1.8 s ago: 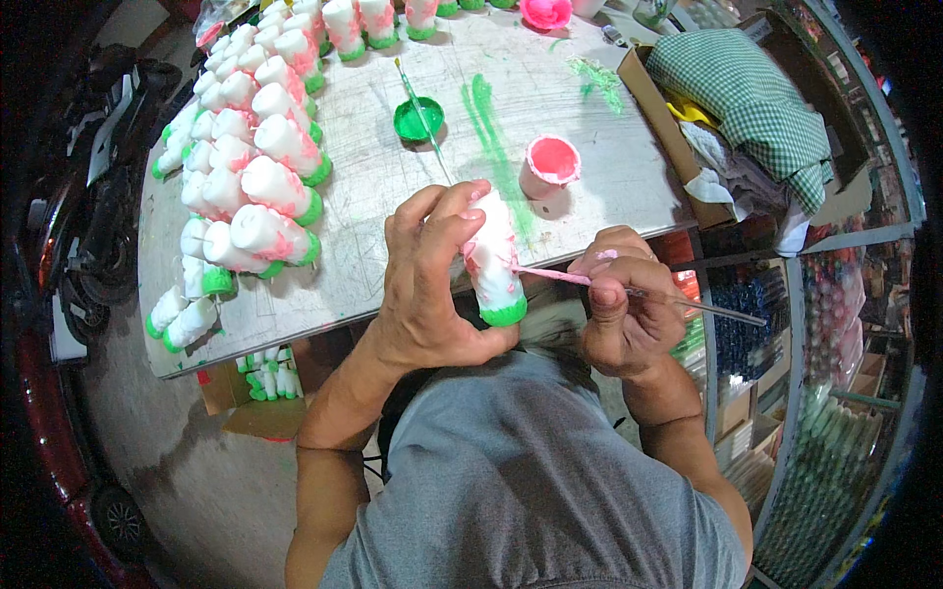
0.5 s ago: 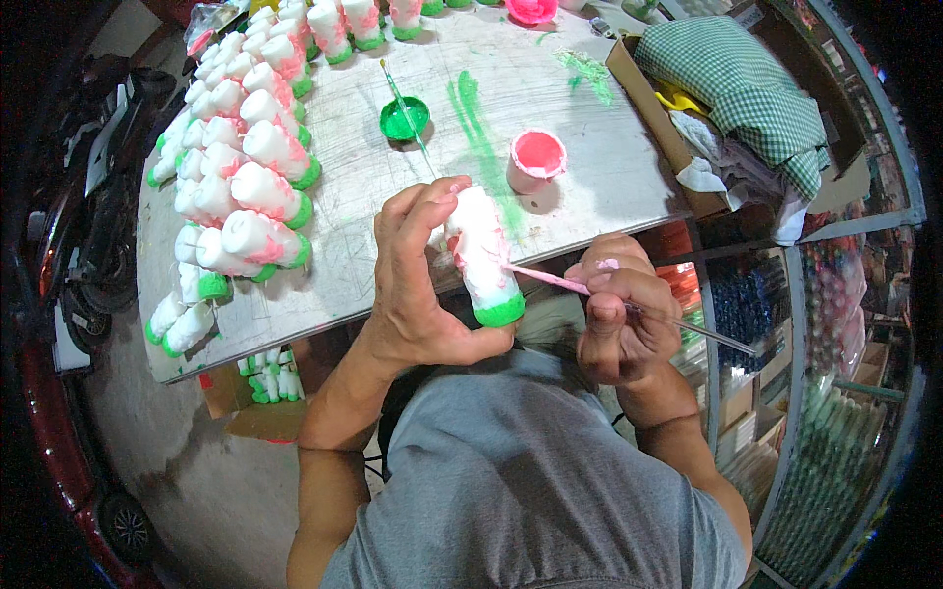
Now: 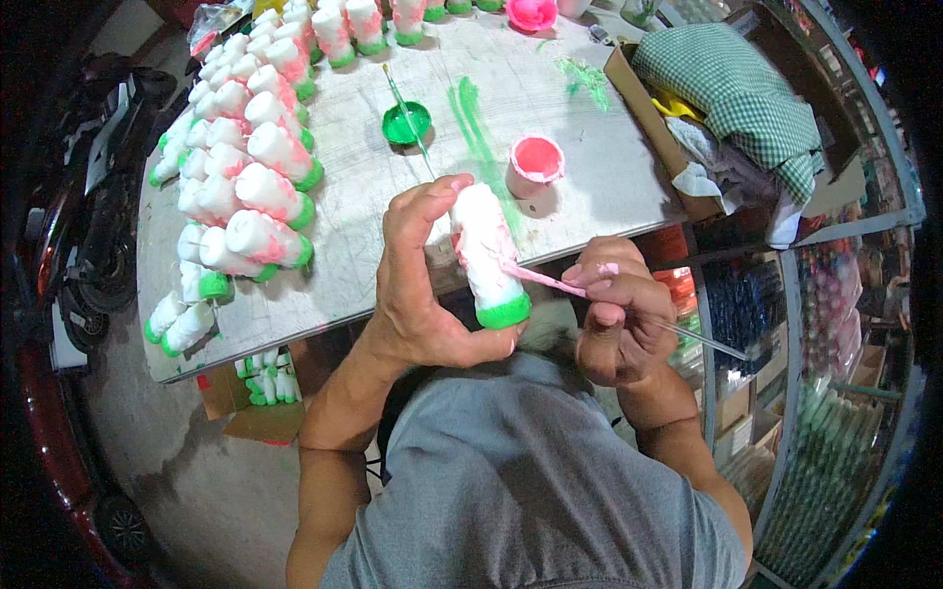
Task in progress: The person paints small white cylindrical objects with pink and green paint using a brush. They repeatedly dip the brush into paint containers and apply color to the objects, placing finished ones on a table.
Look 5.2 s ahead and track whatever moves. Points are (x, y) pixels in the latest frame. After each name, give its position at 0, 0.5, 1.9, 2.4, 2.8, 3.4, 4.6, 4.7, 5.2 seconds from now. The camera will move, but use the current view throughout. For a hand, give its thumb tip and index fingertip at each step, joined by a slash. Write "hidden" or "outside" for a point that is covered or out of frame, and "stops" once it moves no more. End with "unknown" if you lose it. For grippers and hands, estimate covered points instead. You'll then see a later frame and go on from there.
white candle with green base: (489, 258) (494, 256) (491, 250) (485, 247) (503, 255) (487, 19) outside outside outside
pink-coated paintbrush: (619, 305) (634, 256) (634, 259) (654, 268) (643, 223) hidden hidden hidden (492, 25)
left hand: (507, 311)/(447, 184) (513, 313)/(451, 182) (503, 300)/(483, 193) (493, 294)/(460, 183) (506, 309)/(492, 235) (462, 151)/(455, 35) (491, 145)/(482, 69) (483, 163)/(477, 80) (156, 328)/(146, 286)
right hand: (591, 301)/(597, 283) (633, 269)/(621, 247) (650, 268)/(633, 246) (673, 292)/(648, 256) (591, 239)/(580, 182) (478, 14)/outside outside outside (444, 89)/(443, 34)

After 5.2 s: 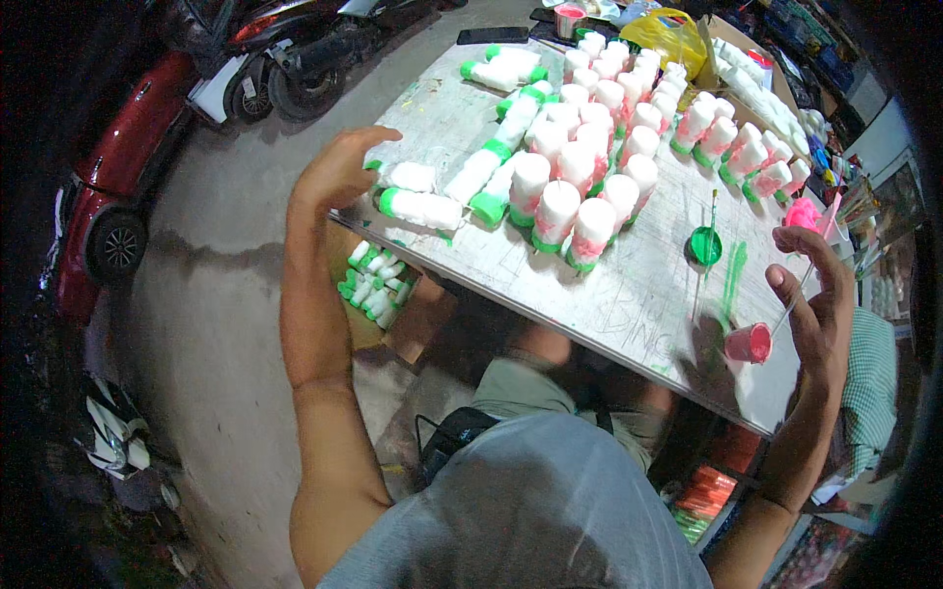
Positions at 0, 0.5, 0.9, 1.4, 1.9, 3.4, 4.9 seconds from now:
white candle with green base: (404, 177) (471, 137) (714, 353) (724, 362) (704, 354) (690, 358) (689, 368)
pink-coated paintbrush: (812, 262) (813, 314) (782, 357) (779, 358) (808, 383) (774, 407) (770, 406)
left hand: (377, 174)/(402, 137) (479, 198)/(487, 143) (696, 372)/(726, 334) (689, 431)/(736, 284) (671, 400)/(730, 288) (666, 398)/(713, 298) (660, 415)/(723, 315)
right hand: (770, 272)/(785, 235) (723, 367)/(761, 297) (689, 409)/(775, 309) (687, 431)/(769, 319) (800, 369)/(794, 365) (776, 409)/(767, 396) (778, 403)/(765, 394)

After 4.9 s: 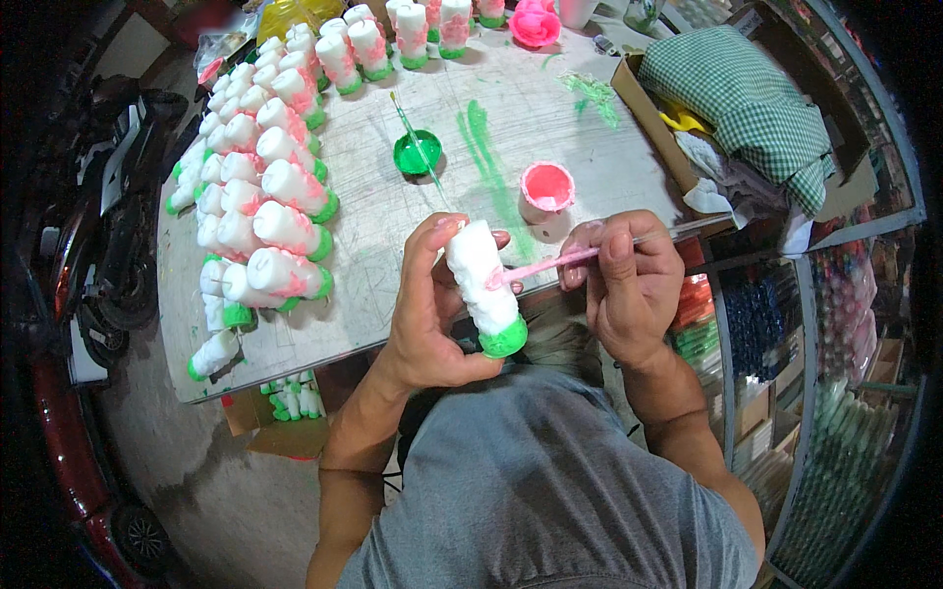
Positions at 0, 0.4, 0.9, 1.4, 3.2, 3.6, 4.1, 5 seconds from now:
white candle with green base: (485, 289) (484, 285) (485, 286) (480, 288) hidden (475, 293) (471, 302) (465, 316)
pink-coated paintbrush: (613, 247) (614, 266) (613, 276) (606, 306) (610, 259) (610, 295) (601, 282) (600, 311)
left hand: (505, 348)/(458, 215) (507, 343)/(450, 214) (507, 344)/(450, 211) (497, 339)/(439, 221) unknown
right hand: (618, 238)/(598, 238) (610, 265)/(595, 256) (617, 276)/(604, 262) (594, 309)/(595, 292) (586, 241)/(586, 253) (558, 280)/(576, 273) (559, 271)/(569, 272) (555, 310)/(562, 298)

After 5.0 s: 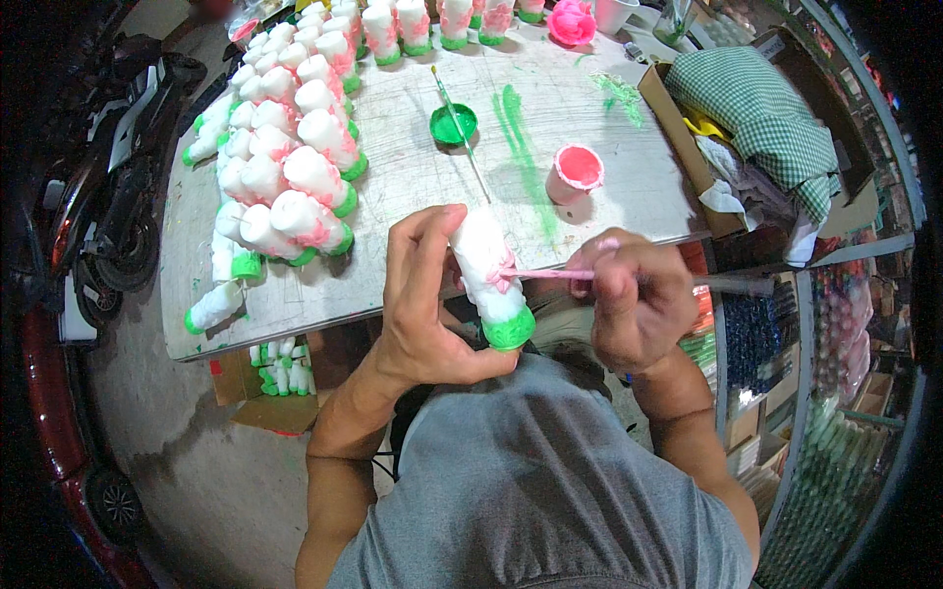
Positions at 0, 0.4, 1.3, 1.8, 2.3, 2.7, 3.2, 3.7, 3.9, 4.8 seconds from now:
pink-coated paintbrush: (631, 277) (624, 234) (630, 249) (626, 257) (630, 302) (607, 360) (612, 347) (610, 348) (614, 335) (619, 265)
left hand: (507, 327)/(455, 202) (501, 326)/(462, 215) (507, 329)/(467, 214) (512, 334)/(467, 211) (513, 311)/(469, 214) (516, 309)/(481, 229) (511, 303)/(476, 226) (514, 298)/(477, 221) (516, 295)/(475, 222) (524, 297)/(449, 215)
right hand: (588, 273)/(595, 263) (589, 218)/(589, 226) (596, 248)/(593, 243) (605, 239)/(602, 242) (598, 288)/(611, 278) (549, 329)/(581, 328) (546, 317)/(577, 307) (548, 305)/(577, 301) (552, 305)/(582, 300) (589, 241)/(595, 253)

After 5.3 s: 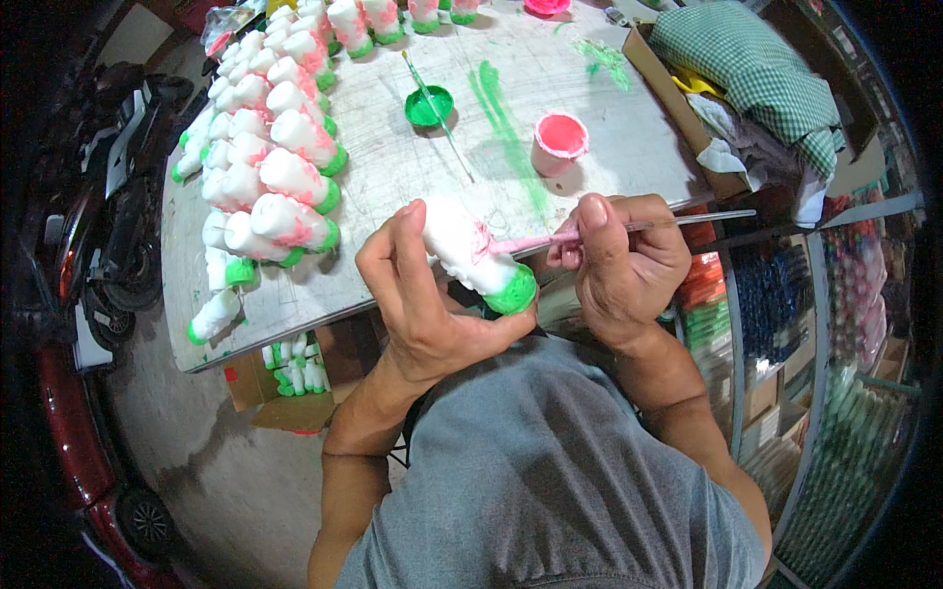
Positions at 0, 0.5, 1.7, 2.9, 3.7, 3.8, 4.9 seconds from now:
pink-coated paintbrush: (619, 228) (629, 239) (595, 333) (625, 297) (614, 296) (615, 297) (646, 283)
left hand: (513, 277)/(416, 196) (510, 313)/(420, 191) (504, 304)/(428, 185) (510, 297)/(438, 189) (512, 298)/(442, 194) (511, 297)/(441, 194) (501, 303)/(426, 170)
right hand: (576, 211)/(581, 223) (622, 221)/(615, 224) (547, 344)/(579, 312) (578, 312)/(603, 278) (560, 289)/(571, 287) (560, 290)/(572, 289) (629, 292)/(631, 272)

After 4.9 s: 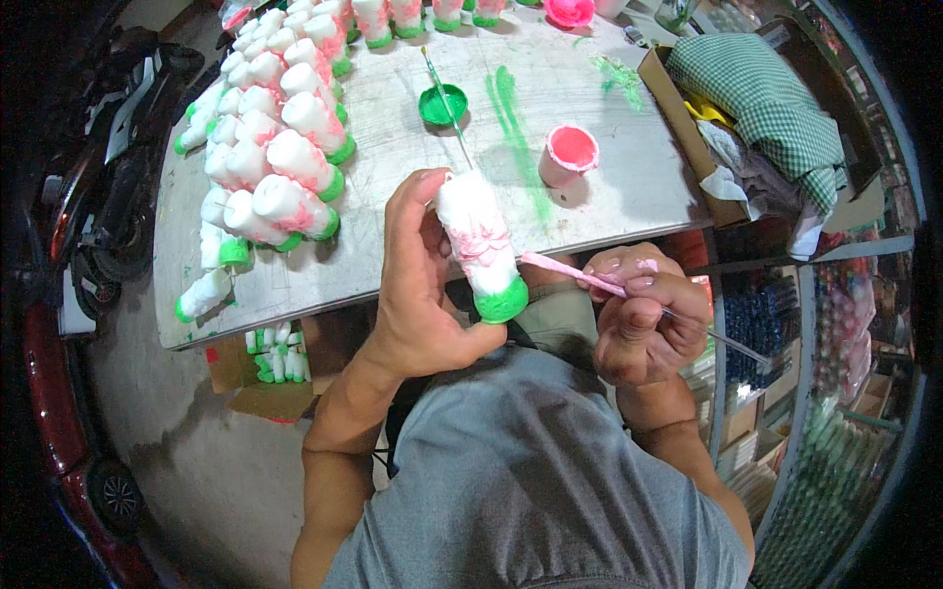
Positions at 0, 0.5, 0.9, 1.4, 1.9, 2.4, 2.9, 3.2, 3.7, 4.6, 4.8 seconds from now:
pink-coated paintbrush: (645, 300) (649, 302) (646, 276) (628, 278) (629, 275) (628, 285) (630, 292) (623, 288) (665, 277) (567, 202) (550, 202)
left hand: (497, 307)/(438, 168) (503, 314)/(456, 167) (501, 330)/(444, 169) (496, 307)/(434, 160) (500, 301)/(438, 157) (500, 290)/(448, 162) (503, 303)/(447, 160) (503, 309)/(449, 164) (500, 317)/(440, 161) (500, 357)/(456, 175) (495, 355)/(461, 176)
right hand: (628, 308)/(631, 289) (643, 324)/(641, 285) (652, 298)/(646, 261) (620, 297)/(615, 268) (625, 285)/(626, 255) (615, 299)/(623, 267) (615, 308)/(615, 278) (606, 297)/(603, 282) (676, 301)/(666, 260) (517, 351)/(541, 181) (511, 344)/(526, 183)

